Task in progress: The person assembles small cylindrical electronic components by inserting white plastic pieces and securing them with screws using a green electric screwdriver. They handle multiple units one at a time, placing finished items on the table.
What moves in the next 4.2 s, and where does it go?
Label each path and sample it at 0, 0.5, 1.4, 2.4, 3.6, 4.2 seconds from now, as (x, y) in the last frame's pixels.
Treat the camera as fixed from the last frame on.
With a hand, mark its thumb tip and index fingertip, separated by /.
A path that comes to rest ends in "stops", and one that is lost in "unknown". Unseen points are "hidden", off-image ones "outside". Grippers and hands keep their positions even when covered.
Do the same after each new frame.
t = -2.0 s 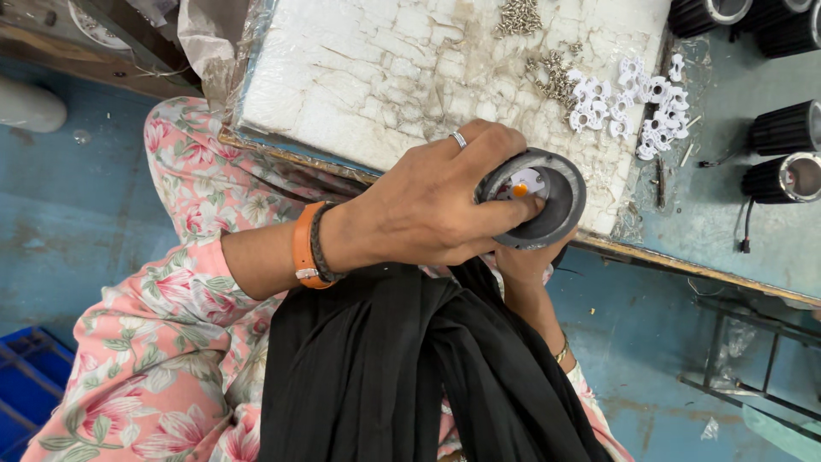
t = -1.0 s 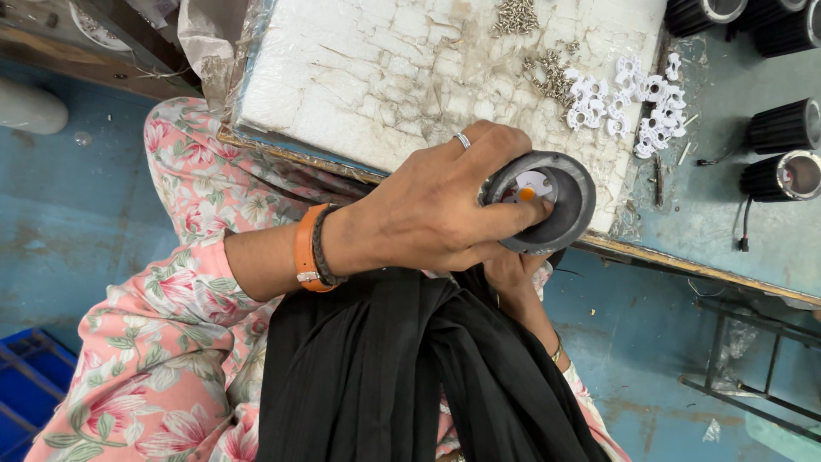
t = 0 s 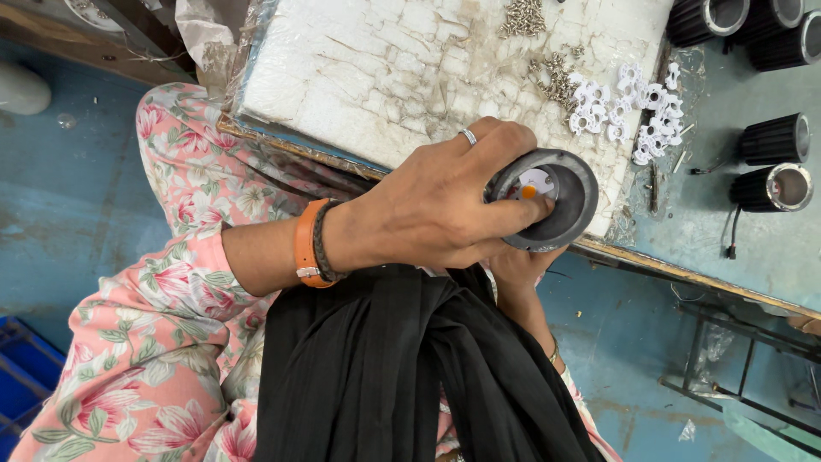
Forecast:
black finned cylindrical lamp housing with wire: (543, 200) (490, 174) (455, 148) (449, 154) (446, 133) (457, 126)
small black plastic cable clamp: hidden hidden hidden hidden outside (486, 121)
left hand: (509, 240)/(537, 208) (514, 170)/(501, 137) (451, 183)/(474, 127) (437, 186)/(466, 156) (460, 170)/(459, 148) (470, 162)/(465, 146)
right hand: (493, 221)/(555, 203) (497, 219)/(490, 226) (470, 183)/(469, 201) (455, 192)/(442, 205) outside (503, 97)/(519, 90)

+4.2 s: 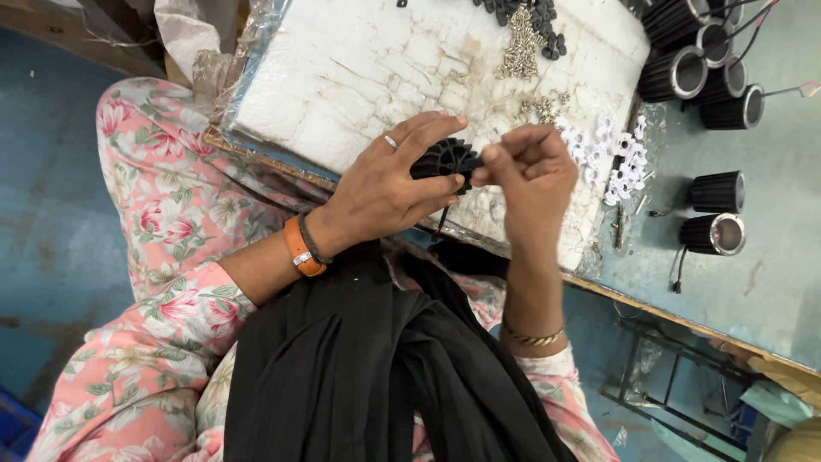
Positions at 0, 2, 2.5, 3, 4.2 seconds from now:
black finned cylindrical lamp housing with wire: (446, 166) (457, 165) (453, 165) (454, 164) (463, 160)
green electric screwdriver: hidden hidden (687, 40) (695, 49) (692, 147)
left hand: (456, 201)/(452, 186) (468, 190)/(466, 165) (467, 195)/(462, 168) (472, 201)/(462, 167) (469, 191)/(469, 163)

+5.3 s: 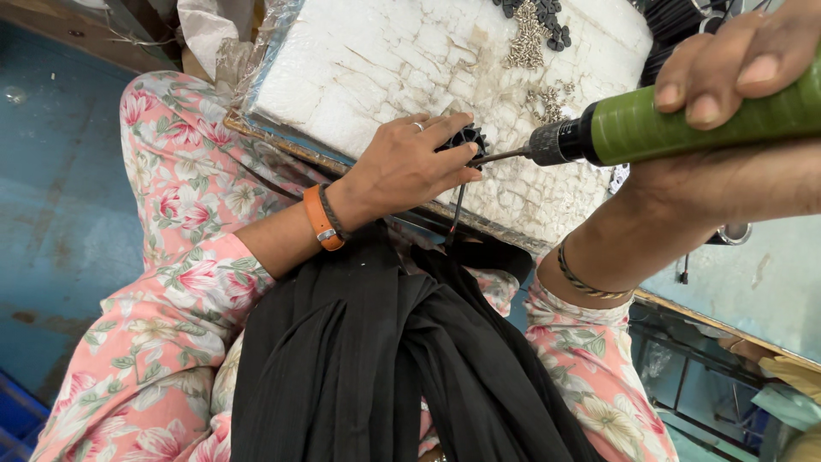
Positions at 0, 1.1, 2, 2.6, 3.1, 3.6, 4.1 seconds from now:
black finned cylindrical lamp housing with wire: (462, 148) (462, 152) (467, 154) (480, 170) (480, 170) (480, 170) (466, 169)
green electric screwdriver: (673, 122) (668, 116) outside outside outside outside (714, 140)
left hand: (477, 181)/(468, 151) (464, 164)/(464, 158) (467, 190)/(466, 155) (466, 113)/(472, 73) (575, 33)/(565, 31) (516, 119)/(493, 107) (478, 174)/(463, 166)
right hand: outside/(756, 101) outside/(738, 88) outside outside outside outside outside

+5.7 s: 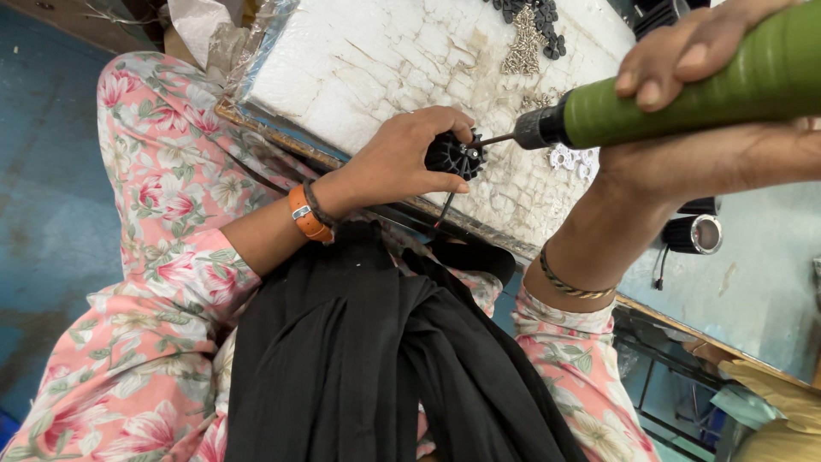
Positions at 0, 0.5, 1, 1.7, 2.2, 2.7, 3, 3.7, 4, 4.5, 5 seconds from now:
green electric screwdriver: (661, 103) (641, 125) (655, 140) (658, 131) (654, 170) (693, 147) (678, 140) (661, 141) (666, 148) (661, 148) (651, 134)
left hand: (463, 191)/(461, 140) (466, 188)/(464, 134) (450, 188)/(463, 143) (453, 189)/(466, 140) (453, 193)/(466, 147) (455, 189)/(473, 131) (454, 190)/(467, 137) (450, 191)/(463, 145) (451, 192)/(465, 146) (450, 193)/(462, 148) (445, 189)/(461, 143)
right hand: outside/(732, 65) (817, 190)/(702, 112) outside/(737, 125) outside/(736, 110) (657, 212)/(718, 177) outside/(798, 147) outside/(771, 129) outside/(760, 126) outside/(760, 141) outside/(753, 142) outside/(757, 54)

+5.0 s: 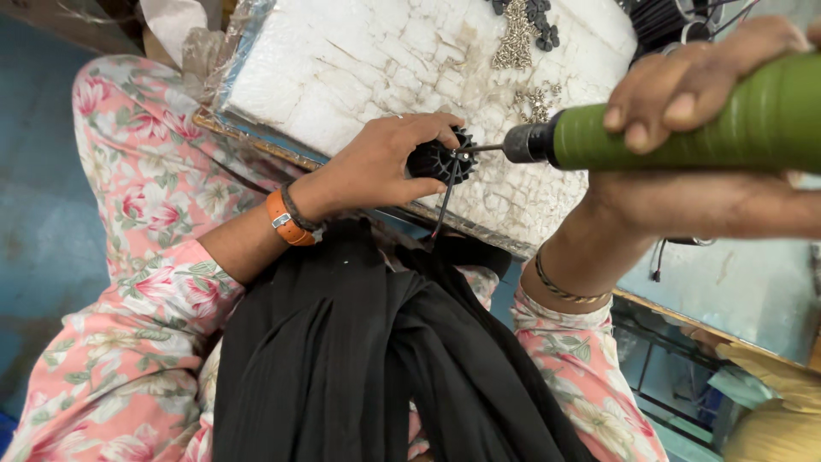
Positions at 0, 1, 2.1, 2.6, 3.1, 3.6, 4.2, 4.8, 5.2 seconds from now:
black finned cylindrical lamp housing with wire: (441, 155) (400, 168) (400, 168) (400, 168) (400, 168) (431, 135) (441, 135) stops
green electric screwdriver: (654, 132) outside outside outside outside outside outside (803, 116) (730, 86)
left hand: (438, 188)/(453, 140) (455, 186)/(450, 182) (427, 2)/outside (525, 43)/(525, 34) (459, 121)/(464, 117) (500, 166)/(493, 154) (504, 162)/(496, 148) (483, 152)/(478, 133) (460, 176)/(466, 127)
right hand: outside/(774, 44) outside outside outside outside outside outside outside outside/(759, 70)

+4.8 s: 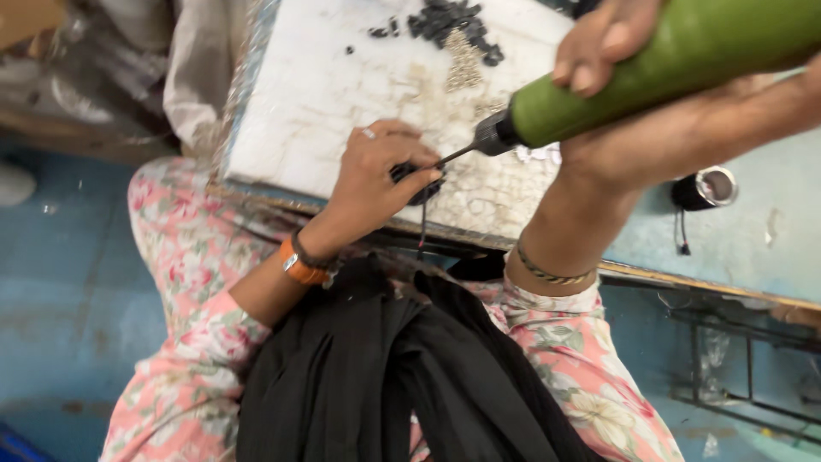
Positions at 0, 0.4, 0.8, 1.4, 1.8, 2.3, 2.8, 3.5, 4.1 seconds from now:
black finned cylindrical lamp housing with wire: (418, 180) (424, 176) (425, 177) (426, 178) (424, 181) (424, 177) (425, 177) (425, 183) (433, 167)
green electric screwdriver: (635, 77) (589, 69) (574, 67) (548, 78) (551, 90) (590, 82) (588, 81) outside outside
left hand: (436, 181)/(426, 167) (429, 206)/(421, 165) (427, 206)/(418, 165) (429, 204)/(414, 164) (428, 207)/(412, 169) (430, 203)/(417, 166) (430, 204)/(417, 166) (466, 202)/(455, 162) (481, 204)/(496, 137)
right hand: outside/(661, 28) (783, 83)/(605, 50) (766, 78)/(590, 44) (732, 101)/(546, 43) (708, 122)/(548, 43) (774, 98)/(604, 55) (783, 85)/(608, 51) (789, 55)/outside (733, 25)/outside

